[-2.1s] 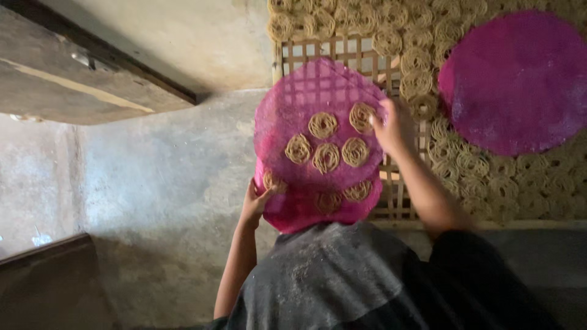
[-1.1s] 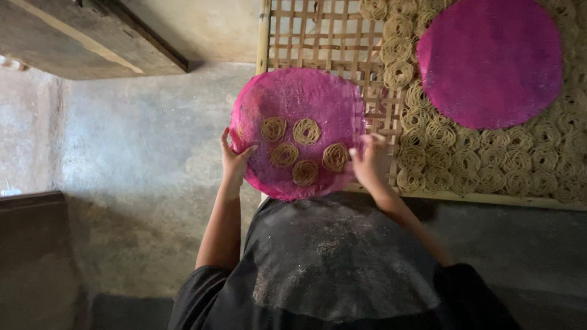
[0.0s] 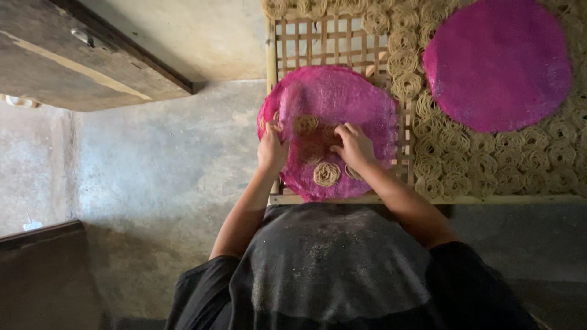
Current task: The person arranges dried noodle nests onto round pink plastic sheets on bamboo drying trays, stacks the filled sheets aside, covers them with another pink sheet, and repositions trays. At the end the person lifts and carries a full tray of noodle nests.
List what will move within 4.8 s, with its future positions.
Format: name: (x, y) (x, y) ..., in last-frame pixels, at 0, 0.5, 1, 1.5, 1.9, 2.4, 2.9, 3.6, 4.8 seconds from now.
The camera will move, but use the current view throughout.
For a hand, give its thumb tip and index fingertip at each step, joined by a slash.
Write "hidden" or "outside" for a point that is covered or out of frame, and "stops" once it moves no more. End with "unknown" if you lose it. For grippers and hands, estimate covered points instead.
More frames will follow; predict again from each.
translucent purple-pink round sheet: (336, 133) (323, 125) (319, 119) stops
noodle nest: hidden (331, 30) outside outside outside outside outside hidden hidden
noodle nest: (306, 124) (306, 124) (301, 113) (330, 78) (316, 9) outside hidden hidden hidden
noodle nest: (314, 139) (292, 128) (292, 128) (292, 128) (291, 125) (295, 101) (288, 3) hidden (290, 5)
noodle nest: (327, 173) (327, 173) (327, 173) (327, 173) (327, 173) (327, 173) (316, 165) (288, 152) (249, 76)
noodle nest: (355, 171) (355, 171) (355, 171) (355, 171) (355, 171) (355, 171) (355, 171) (338, 168) (264, 5)
left hand: (288, 140)/(274, 122) (267, 107)/(257, 87) (284, 103)/(276, 90) (297, 97)/(290, 84) (280, 121)/(280, 114) (293, 96)/(297, 96) (289, 138)/(291, 129) (268, 134)/(269, 131) (235, 63)/(234, 58)
right hand: (332, 148)/(338, 134) (365, 55)/(360, 51) outside (320, 66)/(319, 67) outside (291, 87)/(290, 87) outside (326, 153)/(327, 139) (269, 28)/(260, 19)

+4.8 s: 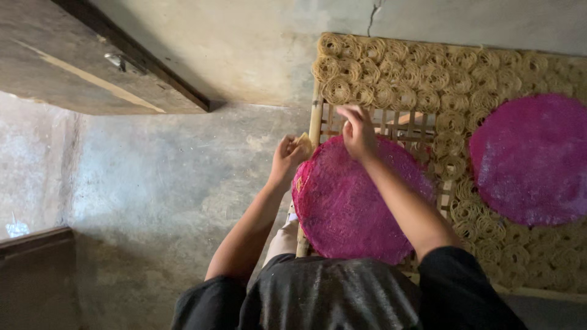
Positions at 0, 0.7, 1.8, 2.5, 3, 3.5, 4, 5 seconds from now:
translucent purple-pink round sheet: (363, 199) (357, 199) (582, 161) (553, 184) stops
noodle nest: (302, 147) (424, 121) (441, 131) hidden hidden hidden hidden hidden
noodle nest: hidden hidden (378, 165) (413, 166) (447, 192) (458, 204) hidden hidden
noodle nest: hidden hidden (344, 161) (344, 161) (343, 157) (414, 213) (447, 213) (447, 214)
noodle nest: hidden hidden (404, 208) (404, 208) (404, 208) (399, 203) (396, 198) (447, 231)
left hand: (303, 148)/(302, 143) (311, 184)/(308, 169) (301, 191)/(294, 176) (298, 181)/(294, 164) (344, 160)/(335, 148) (415, 219)/(419, 203) (386, 189)/(386, 178) (375, 223)/(372, 213)
right hand: (343, 120)/(336, 111) (427, 122)/(433, 106) (561, 174)/(576, 178) (428, 167)/(420, 160) (452, 189)/(461, 185) (427, 211)/(421, 210) (452, 211)/(465, 202) (447, 232)/(461, 223)

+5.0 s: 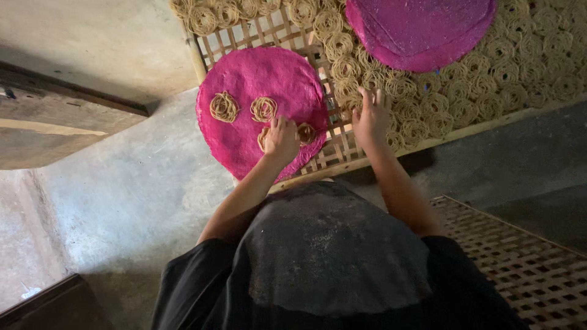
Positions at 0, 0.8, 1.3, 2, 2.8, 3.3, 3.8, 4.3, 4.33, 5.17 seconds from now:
bright pink round sheet: (262, 114) (262, 114) (262, 114) (262, 114) (262, 114) (262, 114) (262, 114) (258, 120) (257, 120) (409, 17)
noodle nest: (224, 107) (224, 107) (224, 107) (224, 107) (224, 107) (218, 105) (264, 95) (307, 51) stops
noodle nest: (263, 109) (260, 107) (316, 149) (370, 145) hidden hidden hidden hidden hidden hidden
noodle nest: (266, 139) (266, 139) (266, 139) (266, 139) (301, 69) (292, 29) (295, 34) (295, 34) (295, 34) hidden
noodle nest: (305, 134) (352, 128) (353, 128) (353, 128) hidden hidden hidden hidden hidden hidden
left hand: (296, 135)/(291, 126) (254, 108)/(241, 89) (313, 159)/(309, 141) (264, 149)/(253, 133) (221, 135)/(211, 126) (220, 118)/(203, 108) (230, 119)/(207, 105) (211, 147)/(194, 135) (210, 147)/(194, 136) (217, 135)/(203, 127)
right hand: (358, 109)/(361, 91) (358, 124)/(364, 119) (328, 145)/(319, 150) (372, 147)/(377, 131) (301, 61)/(297, 53) (292, 21)/(290, 2) (259, 84)/(257, 89) (311, 46)/(305, 29) (308, 49)/(302, 31) outside/(457, 2)

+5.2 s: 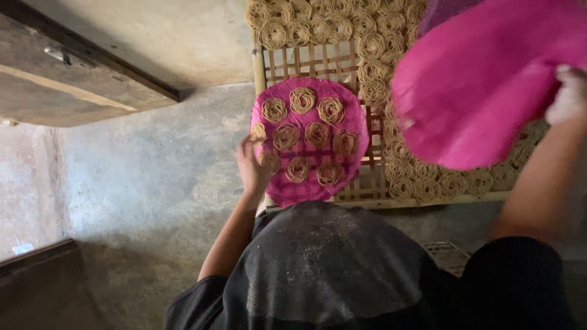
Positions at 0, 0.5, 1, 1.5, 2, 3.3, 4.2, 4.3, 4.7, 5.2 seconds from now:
bright pink round sheet: (482, 81) (491, 101) stops
bright pink round sheet: (309, 141) (305, 143) (305, 143) (308, 143) (311, 140) (303, 143) (274, 147) (276, 147) (277, 146) (281, 155)
noodle nest: (330, 110) (330, 110) (341, 104) (374, 114) hidden hidden hidden hidden hidden hidden
noodle nest: (303, 100) (303, 100) (303, 100) (303, 100) (309, 98) (288, 103) (271, 107) (271, 107) (272, 106) (270, 112)
noodle nest: (274, 110) (274, 110) (274, 110) (274, 110) (288, 112) hidden hidden hidden hidden hidden
noodle nest: (258, 134) (258, 134) (258, 134) (258, 134) (264, 139) (269, 147) (321, 148) (350, 157) hidden hidden
noodle nest: (286, 138) (286, 138) (286, 138) (286, 138) hidden hidden (261, 146) (261, 146) (262, 146) (292, 150)
noodle nest: (317, 135) (317, 135) (317, 135) (317, 135) hidden (306, 134) (292, 138) (292, 136) (293, 136) (290, 142)
noodle nest: (345, 143) (345, 143) (345, 143) (345, 143) (348, 144) (335, 141) (319, 145) stops
noodle nest: (270, 162) (270, 162) (270, 162) (270, 162) (273, 163) (263, 170) (245, 171) (247, 170) (247, 170) (258, 172)
noodle nest: (297, 170) (297, 170) (297, 170) (297, 170) (302, 168) (289, 175) (276, 174) (276, 174) (278, 175) (281, 182)
noodle nest: (329, 173) (329, 173) (329, 173) (329, 173) (329, 174) (324, 167) (305, 177) (305, 175) (308, 175) (300, 181)
left hand: (269, 148)/(256, 137) (255, 155)/(250, 147) (249, 144)/(246, 138) (251, 117)/(242, 113) (256, 123)/(264, 116) (244, 139)/(244, 134) (224, 154)/(232, 144) (224, 156)/(233, 146) (234, 157)/(241, 150) (242, 157)/(261, 156)
right hand: (536, 75)/(538, 81) (353, 98)/(361, 96) (337, 104)/(340, 109) (382, 112)/(386, 104) (290, 123)/(298, 113) (260, 155)/(258, 140) (323, 146)/(323, 141) (350, 153)/(353, 149) (341, 152)/(350, 144) (295, 148)/(294, 146)

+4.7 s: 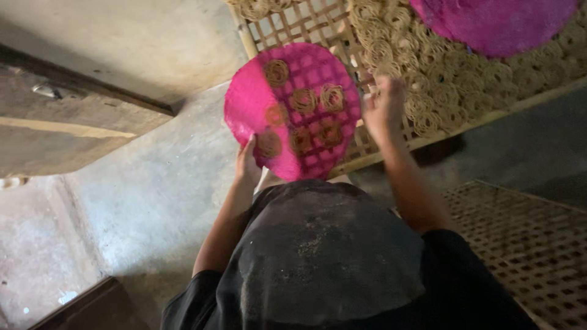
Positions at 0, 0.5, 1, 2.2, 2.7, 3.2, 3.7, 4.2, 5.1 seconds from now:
bright pink round sheet: (292, 111) (299, 119) (291, 120) (293, 121) (296, 119) (291, 104) (296, 105) (290, 100) (283, 100)
noodle nest: (276, 72) (276, 79) (275, 86) (268, 91) (278, 84) (321, 47) outside outside outside
noodle nest: (277, 115) (308, 108) (392, 118) (392, 119) hidden hidden hidden hidden hidden
noodle nest: (304, 100) (302, 106) (300, 113) (298, 116) (298, 106) (298, 97) (295, 98) (298, 91) (338, 17)
noodle nest: (332, 98) (330, 103) (328, 107) (327, 110) (326, 102) (325, 95) (324, 93) (312, 85) (291, 71)
noodle nest: (268, 144) (280, 142) (264, 157) (404, 135) hidden hidden hidden hidden hidden
noodle nest: (300, 140) (305, 146) (299, 151) (298, 155) (302, 151) (292, 134) (293, 134) (290, 129) (287, 123)
noodle nest: (330, 132) (324, 140) (325, 141) (326, 142) (325, 142) (319, 125) (319, 126) (314, 117) (305, 101)
left hand: (253, 133)/(257, 125) (262, 130)/(279, 125) (248, 148)/(261, 140) (227, 137)/(243, 126) (259, 99)/(266, 91) (242, 82)/(250, 76) (273, 89)/(251, 84) (267, 87)/(275, 84) (257, 84)/(257, 82)
right hand: (359, 95)/(366, 83) (312, 104)/(309, 105) (397, 116)/(404, 107) (405, 134)/(417, 122) (275, 91)/(282, 75) (323, 32)/(323, 34) outside (285, 86)/(290, 76) (335, 2)/outside

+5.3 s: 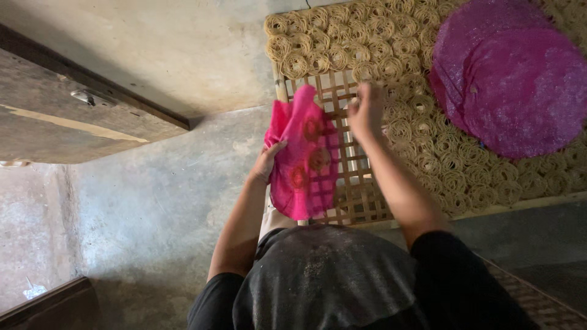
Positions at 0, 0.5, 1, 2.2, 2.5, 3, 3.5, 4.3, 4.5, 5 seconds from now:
bright pink round sheet: (523, 93) (523, 93) (523, 93) (523, 93) (523, 93) (523, 93) (523, 93) (525, 64) (523, 66) (524, 73)
bright pink round sheet: (303, 156) (293, 149) (292, 165) (285, 173) (291, 150) (253, 142) (216, 150) (245, 216) (246, 239) (254, 245)
noodle nest: (313, 128) (335, 121) (369, 108) hidden hidden hidden hidden hidden hidden hidden
noodle nest: (299, 176) (297, 174) (292, 180) (289, 185) (317, 177) (369, 159) (392, 150) hidden hidden hidden
noodle nest: (319, 159) (312, 153) (303, 155) (375, 130) (378, 134) hidden hidden hidden hidden hidden
left hand: (286, 140)/(291, 131) (269, 142)/(280, 135) (277, 160)/(277, 152) (264, 169)/(271, 163) (287, 171)/(294, 167) (240, 166)/(245, 157) (210, 167)/(211, 154) (253, 221)/(241, 216) (252, 241)/(237, 237) (237, 247)/(225, 250)
right hand: (345, 99)/(352, 88) (339, 112)/(332, 113) (373, 109)/(382, 100) (373, 131)/(381, 117) (312, 178)/(311, 175) (374, 156)/(372, 155) (390, 149)/(400, 136) (452, 61)/(468, 50) (438, 77)/(459, 54) (441, 92)/(459, 73)

